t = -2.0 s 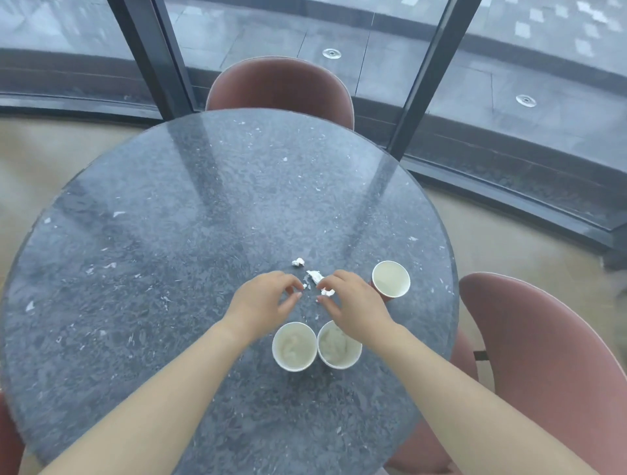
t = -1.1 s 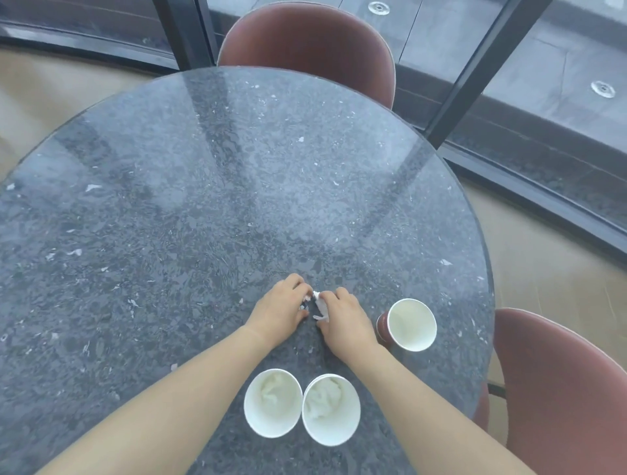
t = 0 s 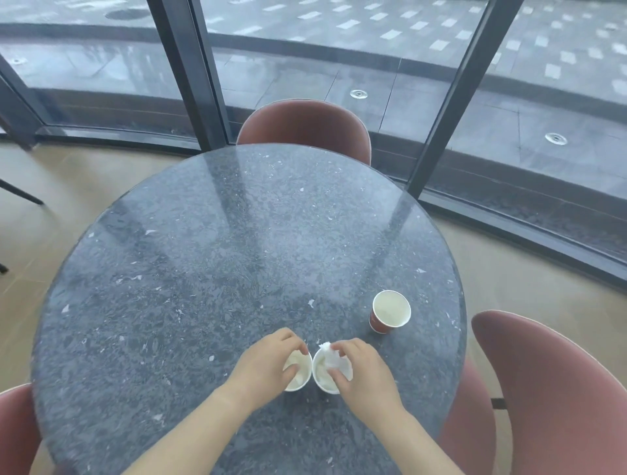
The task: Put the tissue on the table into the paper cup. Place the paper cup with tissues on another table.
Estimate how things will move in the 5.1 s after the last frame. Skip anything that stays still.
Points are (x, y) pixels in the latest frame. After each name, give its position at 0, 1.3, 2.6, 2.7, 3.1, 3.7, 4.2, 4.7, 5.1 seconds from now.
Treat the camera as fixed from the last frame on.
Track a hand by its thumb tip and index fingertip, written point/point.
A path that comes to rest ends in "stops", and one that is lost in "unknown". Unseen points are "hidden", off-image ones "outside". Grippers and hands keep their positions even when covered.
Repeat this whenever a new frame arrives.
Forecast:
red paper cup: (297, 369) (327, 327) (404, 302) (400, 304) (395, 310) (408, 328) (419, 441) outside hidden
stack of red paper cups: (331, 369) (367, 382) (434, 334) (431, 331) (426, 330) (443, 345) outside outside hidden
red paper cup: (389, 311) (389, 311) (389, 311) (389, 311) (389, 311) (403, 351) (400, 462) outside hidden
crumpled white tissue: (334, 359) (368, 363) (439, 323) (436, 321) (430, 325) (451, 332) (477, 468) outside hidden
left hand: (299, 361)/(308, 350) (332, 349)/(333, 319) (406, 324)/(406, 298) (402, 326)/(403, 300) (400, 336)/(402, 323) (404, 338)/(418, 337) (409, 457)/(440, 459) outside unknown
right hand: (329, 364)/(328, 344) (381, 379)/(375, 374) (445, 342)/(439, 340) (442, 342)/(436, 339) (434, 357)/(433, 350) (449, 358)/(447, 357) outside outside unknown

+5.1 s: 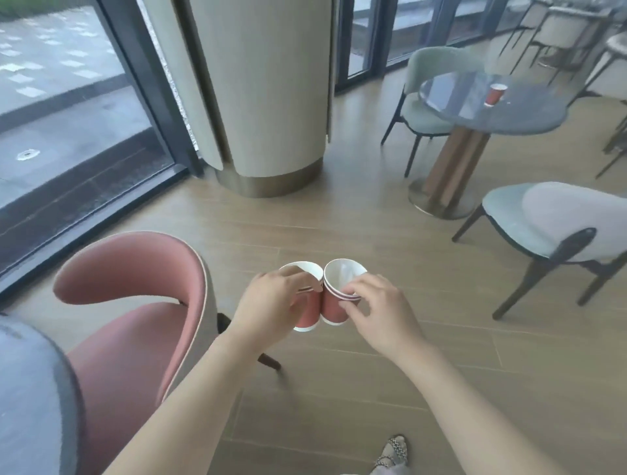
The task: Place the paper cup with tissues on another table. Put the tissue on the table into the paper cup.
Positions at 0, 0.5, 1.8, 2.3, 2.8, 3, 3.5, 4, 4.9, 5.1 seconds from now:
red paper cup: (304, 280) (541, 218) (513, 112) (511, 79) (506, 53) (498, 48) (492, 64) (498, 66) (493, 68) (493, 68)
stack of red paper cups: (341, 289) (574, 237) (531, 123) (525, 88) (530, 64) (530, 58) (526, 74) (530, 86) (534, 80) (534, 80)
red paper cup: (308, 309) (531, 246) (508, 129) (507, 93) (504, 65) (496, 60) (488, 75) (496, 77) hidden hidden
crumpled white tissue: (346, 272) (578, 228) (533, 120) (527, 86) (532, 62) (533, 56) (529, 74) (532, 86) hidden hidden
left hand: (295, 298)/(319, 291) (523, 235)/(548, 235) (500, 126)/(515, 124) (499, 91)/(512, 90) (497, 64)/(506, 62) (489, 59)/(498, 56) (484, 72)/(491, 74) (492, 74)/(496, 76) (501, 74)/(505, 75) (505, 76)/(508, 76)
right hand: (345, 303)/(343, 299) (564, 253)/(566, 250) (528, 133)/(528, 130) (525, 97)/(525, 93) (530, 70)/(531, 67) (530, 64)/(530, 61) (525, 81)/(525, 80) (527, 91)/(527, 92) (514, 80)/(513, 79) (514, 82)/(513, 81)

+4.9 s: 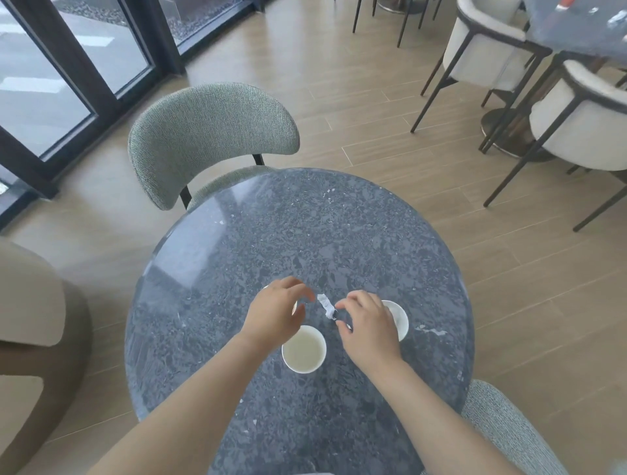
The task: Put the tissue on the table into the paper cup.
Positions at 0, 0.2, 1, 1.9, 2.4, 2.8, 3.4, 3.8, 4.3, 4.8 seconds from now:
red paper cup: (279, 299) (279, 299) (279, 299) (279, 299) (257, 324) (270, 303) (302, 332) (305, 354) (314, 339) (312, 305)
red paper cup: (304, 350) (304, 350) (304, 350) (304, 350) (304, 350) (304, 350) (304, 350) (304, 350) (316, 345) (313, 311)
twisted white tissue strip: (326, 306) (326, 306) (332, 305) (270, 302) (259, 326) (276, 304) (305, 338) (306, 361) (315, 343) (314, 305)
left hand: (301, 302)/(312, 296) (314, 295)/(324, 288) (322, 297)/(334, 294) (254, 295)/(272, 290) (250, 331)/(261, 298) (244, 300)/(267, 276) (275, 321)/(302, 301) (285, 342)/(303, 320) (287, 334)/(307, 314) (304, 308)/(301, 276)
right hand: (339, 318)/(337, 306) (342, 310)/(340, 298) (364, 292)/(366, 288) (322, 297)/(320, 292) (327, 314)/(322, 308) (333, 300)/(329, 294) (355, 332)/(352, 322) (366, 342)/(358, 327) (382, 329)/(364, 324) (356, 332)/(352, 330)

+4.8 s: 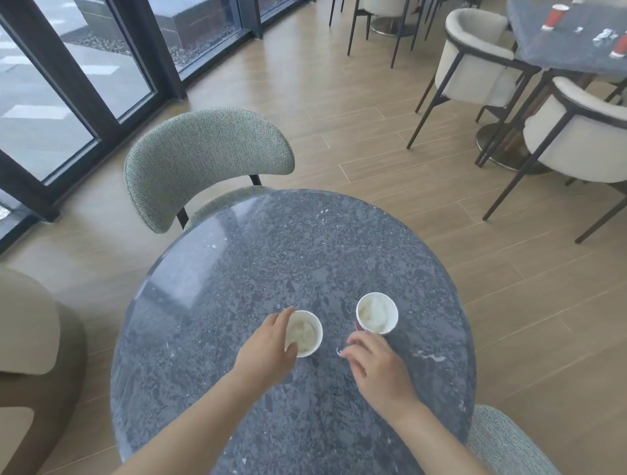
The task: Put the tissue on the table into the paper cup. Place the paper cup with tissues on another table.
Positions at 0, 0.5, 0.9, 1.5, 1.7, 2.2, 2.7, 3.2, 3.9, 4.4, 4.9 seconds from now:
tiny white tissue scrap: (340, 352) (335, 361) (330, 333) hidden hidden hidden hidden hidden hidden hidden hidden
left hand: (294, 337)/(292, 302) (282, 353)/(274, 318) (293, 356)/(291, 319) (239, 409)/(239, 362) outside/(184, 446) outside outside outside (282, 469)/(285, 453) (290, 459)/(293, 440) (292, 466)/(293, 445)
right hand: (349, 362)/(345, 359) (343, 359)/(332, 359) (335, 337)/(331, 337) (302, 373)/(297, 366) (245, 464)/(239, 457) outside outside outside (310, 456)/(312, 450) (321, 438)/(322, 433) (319, 431)/(320, 427)

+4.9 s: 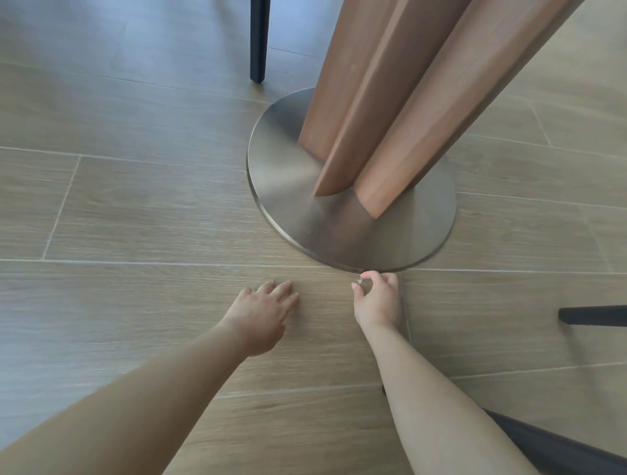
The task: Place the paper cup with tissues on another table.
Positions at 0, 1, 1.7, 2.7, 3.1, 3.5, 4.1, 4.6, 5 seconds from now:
tiny white tissue scrap: (360, 282) (167, 253) hidden hidden hidden hidden hidden hidden hidden
left hand: (288, 320)/(300, 286) (55, 265)/(80, 189) unknown
right hand: (357, 284)/(360, 279) (167, 255)/(172, 255) unknown

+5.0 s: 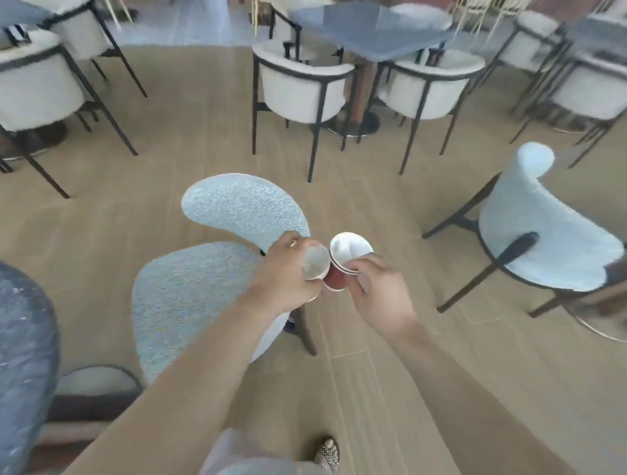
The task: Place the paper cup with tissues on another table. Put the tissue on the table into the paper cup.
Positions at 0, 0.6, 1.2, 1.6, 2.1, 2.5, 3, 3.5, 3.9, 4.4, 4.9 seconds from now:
red paper cup: (313, 262) (419, 182) (344, 99) (282, 48) (193, 14) outside outside outside outside outside outside
stack of red paper cups: (347, 260) (445, 188) (363, 104) (297, 54) (210, 25) (165, 3) outside outside outside outside outside
red paper cup: hidden hidden (347, 113) (289, 57) (203, 22) outside outside outside outside outside outside
crumpled white tissue: (350, 250) (450, 178) (363, 95) (296, 47) (206, 16) outside outside outside outside outside outside
left hand: (319, 281)/(320, 242) (429, 190)/(428, 167) (353, 101)/(352, 97) (291, 50)/(288, 50) (197, 13)/(197, 12) outside outside outside outside outside outside
right hand: (354, 277)/(345, 269) (454, 196)/(449, 189) (370, 98)/(365, 97) (305, 48)/(302, 46) (216, 15)/(211, 12) outside outside outside outside outside outside

